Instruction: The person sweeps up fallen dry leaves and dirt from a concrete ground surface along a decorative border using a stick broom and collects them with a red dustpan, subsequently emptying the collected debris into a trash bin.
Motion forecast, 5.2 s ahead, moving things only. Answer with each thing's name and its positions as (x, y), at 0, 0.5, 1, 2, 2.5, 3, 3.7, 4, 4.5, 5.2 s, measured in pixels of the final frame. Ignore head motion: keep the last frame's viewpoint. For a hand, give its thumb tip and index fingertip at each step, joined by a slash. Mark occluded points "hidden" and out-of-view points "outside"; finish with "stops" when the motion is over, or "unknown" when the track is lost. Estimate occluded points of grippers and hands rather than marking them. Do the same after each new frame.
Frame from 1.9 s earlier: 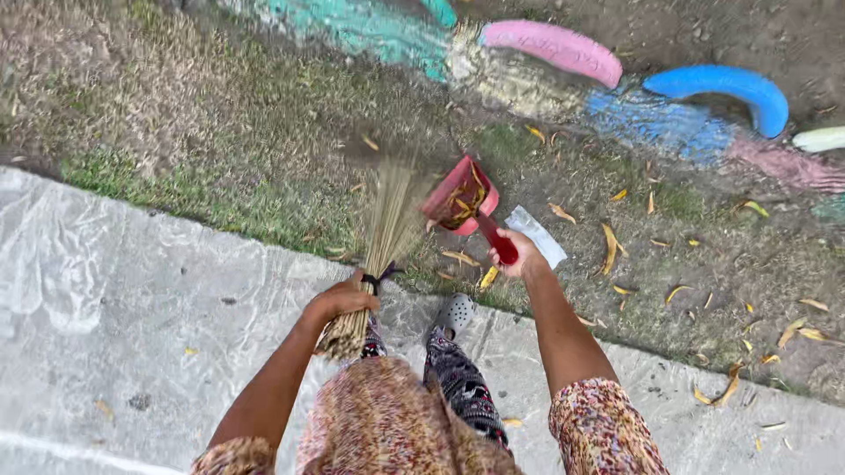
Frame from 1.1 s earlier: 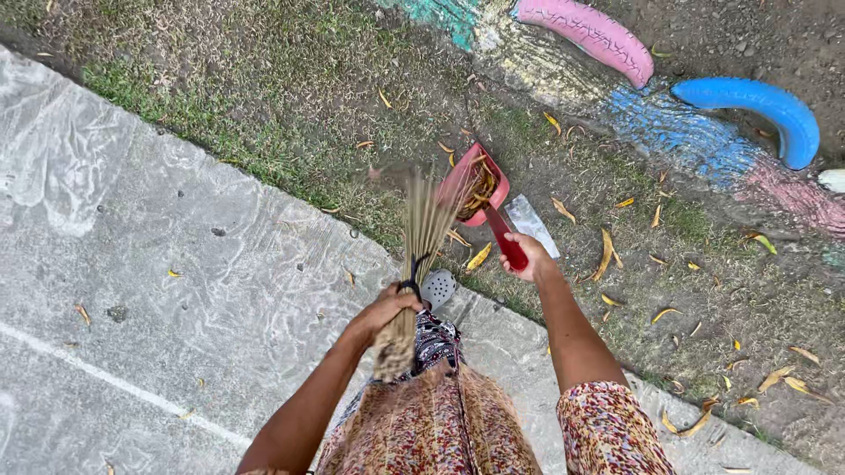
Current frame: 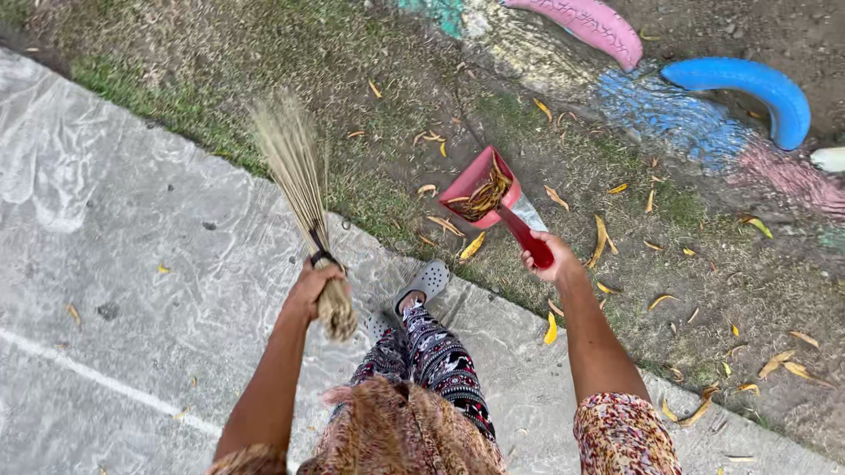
stick broom: (312, 227) (391, 248) (408, 187) (415, 218) (511, 159) (539, 185) (542, 208) (618, 239) (557, 213) (664, 407)
red long-handled dustpan: (495, 203) (508, 194) (510, 190) (529, 210) (598, 231) (698, 282) (721, 313) (705, 309) (719, 312) (747, 332)
pile of dry leaves: (483, 194) (498, 182) (500, 179) (560, 204) (591, 216) (694, 266) (716, 298) (700, 295) (714, 298) (737, 322)
left hand: (346, 274)/(328, 257) (363, 298)/(366, 266) (401, 234)/(401, 220) (359, 261)/(379, 224) (517, 197)/(508, 189) (539, 238)/(522, 213) (538, 252)/(521, 224) (608, 277)/(596, 257) (551, 275)/(539, 253) outside/(627, 425)
right hand: (530, 228)/(520, 238) (538, 219)/(527, 228) (536, 218)/(523, 224) (543, 239)/(530, 236) (632, 310)/(614, 308) (721, 368)/(702, 365) (741, 382)/(721, 379) (728, 375)/(707, 369) (735, 391)/(716, 386) (776, 375)/(766, 381)

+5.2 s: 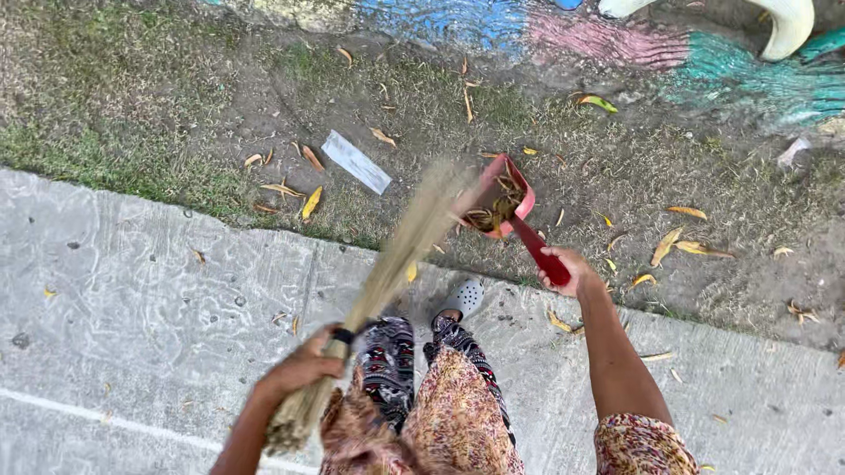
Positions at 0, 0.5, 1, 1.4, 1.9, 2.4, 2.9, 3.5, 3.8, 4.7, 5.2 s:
stick broom: (370, 303) (325, 279) (214, 257) (310, 315) (363, 256) (402, 272) (438, 247) (394, 244) (400, 287) (406, 262) (522, 301)
red long-handled dustpan: (508, 214) (487, 218) (470, 223) (465, 224) (492, 235) (531, 241) (545, 232) (543, 211) (549, 215) (559, 210) (620, 245)
clear whitish plastic wrapper: (357, 161) (356, 164) (504, 149) (504, 149) (504, 149) (504, 149) (540, 191) (525, 167) (524, 172) (548, 170) (619, 209)
pile of dry leaves: (496, 206) (470, 213) (449, 226) (444, 225) (469, 227) (516, 231) (527, 217) (524, 201) (534, 203) (540, 202) (614, 234)
left hand: (342, 373)/(340, 330) (328, 330)/(323, 317) (250, 294)/(233, 279) (296, 380)/(299, 332) (370, 302)/(351, 272) (391, 331)/(383, 290) (413, 294)/(415, 250) (402, 295)/(392, 272) (369, 341)/(372, 296) (386, 329)/(379, 282) (506, 357)/(497, 309)
right hand: (542, 251)/(541, 260) (529, 252)/(529, 263) (523, 249)/(523, 258) (509, 239)/(506, 251) (550, 261)/(536, 268) (576, 260)/(556, 264) (571, 253)/(556, 254) (574, 246)/(570, 254) (580, 243)/(572, 252) (597, 255)/(583, 258) (648, 272)/(633, 275)

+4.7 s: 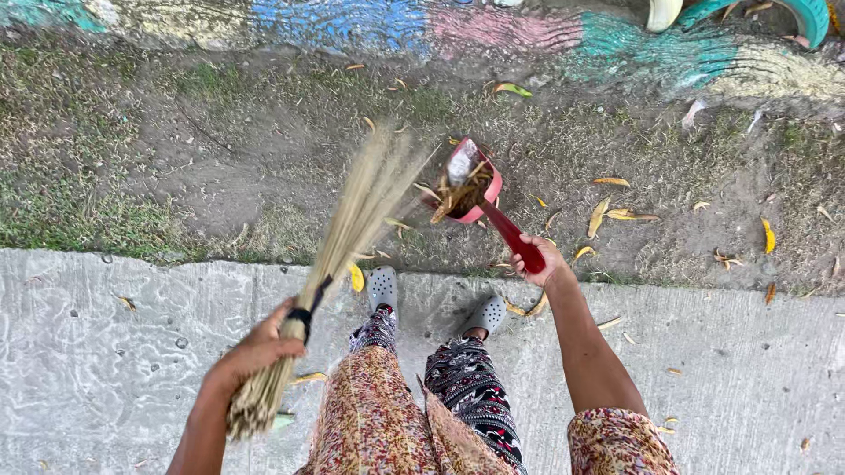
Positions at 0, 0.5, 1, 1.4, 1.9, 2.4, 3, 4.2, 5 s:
stick broom: (325, 274) (455, 295) (423, 222) (532, 302) (559, 305) (559, 291) (602, 313) (161, 333) outside
red long-handled dustpan: (479, 199) (544, 225) (566, 218) (608, 203) (625, 204) (631, 205) (650, 210) (197, 144) outside
clear whitish plastic wrapper: (462, 162) (537, 191) (549, 181) (583, 186) (620, 191) (621, 186) hidden (160, 123) outside
pile of dry leaves: (461, 194) (537, 215) (548, 209) (600, 178) (606, 196) (609, 206) (632, 191) (128, 153) outside
left hand: (308, 347)/(300, 299) (445, 354)/(433, 307) (439, 281)/(412, 246) (514, 376)/(499, 328) (590, 335)/(577, 332) (594, 348)/(558, 318) (619, 386)/(571, 335) (221, 346)/(223, 336) outside
right hand: (521, 238)/(510, 243) (573, 248)/(561, 252) (603, 243)/(592, 246) (627, 222)/(618, 230) (645, 226)/(645, 234) (663, 226)/(660, 233) (682, 242)/(680, 247) (383, 181)/(365, 186) outside

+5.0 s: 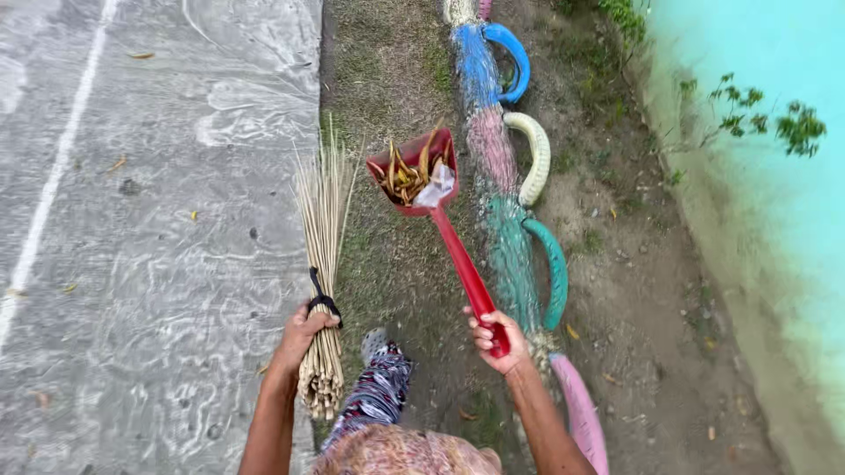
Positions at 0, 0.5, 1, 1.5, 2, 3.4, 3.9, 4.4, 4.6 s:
stick broom: (323, 274) (367, 54) outside outside outside outside outside outside (557, 46)
red long-handled dustpan: (432, 205) (447, 28) outside outside outside outside outside (547, 51) (539, 135)
clear whitish plastic wrapper: (436, 186) (450, 10) outside outside outside hidden hidden hidden hidden
pile of dry leaves: (405, 177) (425, 3) outside outside outside hidden hidden hidden hidden
left hand: (331, 319)/(327, 306) (373, 82)/(370, 86) outside outside outside outside outside outside (538, 30)/(529, 40)
right hand: (487, 315)/(469, 308) (486, 119)/(474, 120) outside outside outside outside outside (461, 17)/(461, 35) (444, 86)/(443, 101)

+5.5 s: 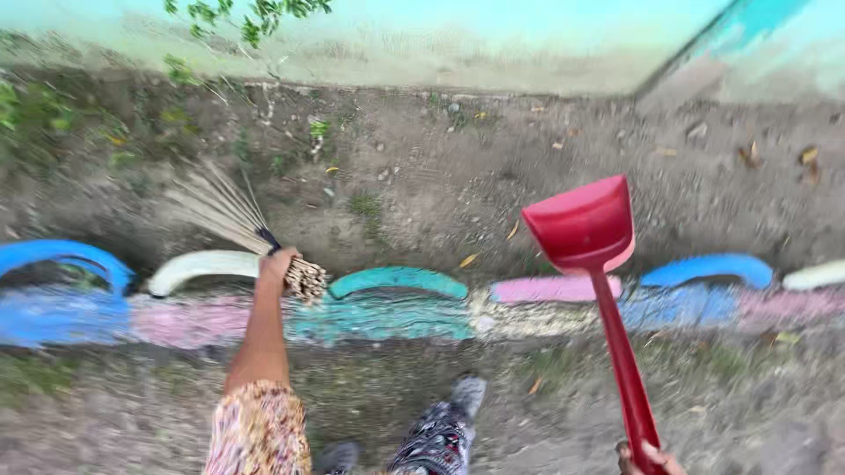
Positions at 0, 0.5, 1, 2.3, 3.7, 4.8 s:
stick broom: (255, 237) (322, 289) (578, 313) (676, 263) (733, 193) (648, 171)
red long-handled dustpan: (594, 265) (648, 212) (705, 197) (815, 183) outside (802, 159)
left hand: (294, 254)/(291, 258) (327, 328)/(319, 321) (625, 343)/(618, 345) (721, 297)/(708, 300) (777, 239)/(745, 238) (681, 209)/(639, 198)
right hand: (647, 432)/(625, 426) (703, 331)/(679, 322) (818, 316)/(782, 309) outside outside outside

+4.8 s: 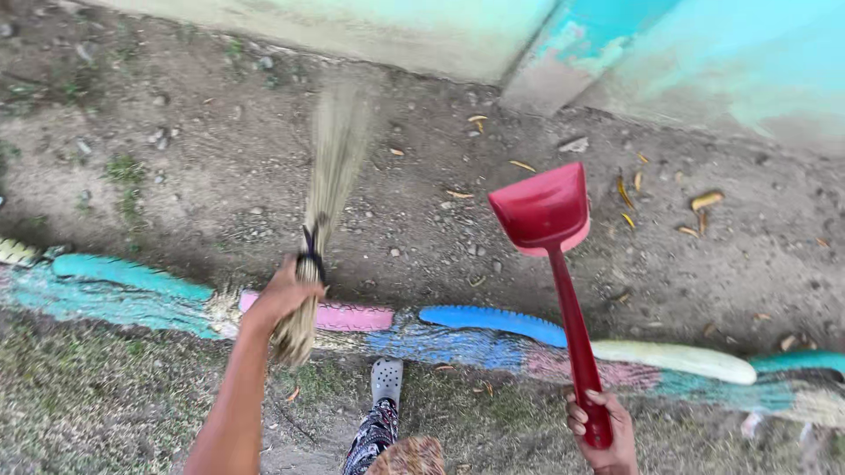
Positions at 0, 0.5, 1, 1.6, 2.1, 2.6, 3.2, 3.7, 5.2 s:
stick broom: (317, 231) (516, 297) (389, 228) (434, 301) (546, 392) (719, 420) (802, 410) (842, 420) outside
red long-handled dustpan: (553, 247) (627, 300) (676, 314) (670, 291) (722, 315) (803, 335) outside outside outside
left hand: (324, 294)/(308, 261) (482, 342)/(479, 316) (423, 264)/(411, 261) (456, 362)/(440, 333) (545, 451)/(526, 416) (746, 449)/(727, 447) (756, 426)/(752, 434) (816, 468)/(797, 463) outside
right hand: (596, 397)/(579, 393) (649, 440)/(634, 427) (710, 451)/(692, 441) (720, 425)/(699, 414) (778, 427)/(757, 418) outside outside outside outside

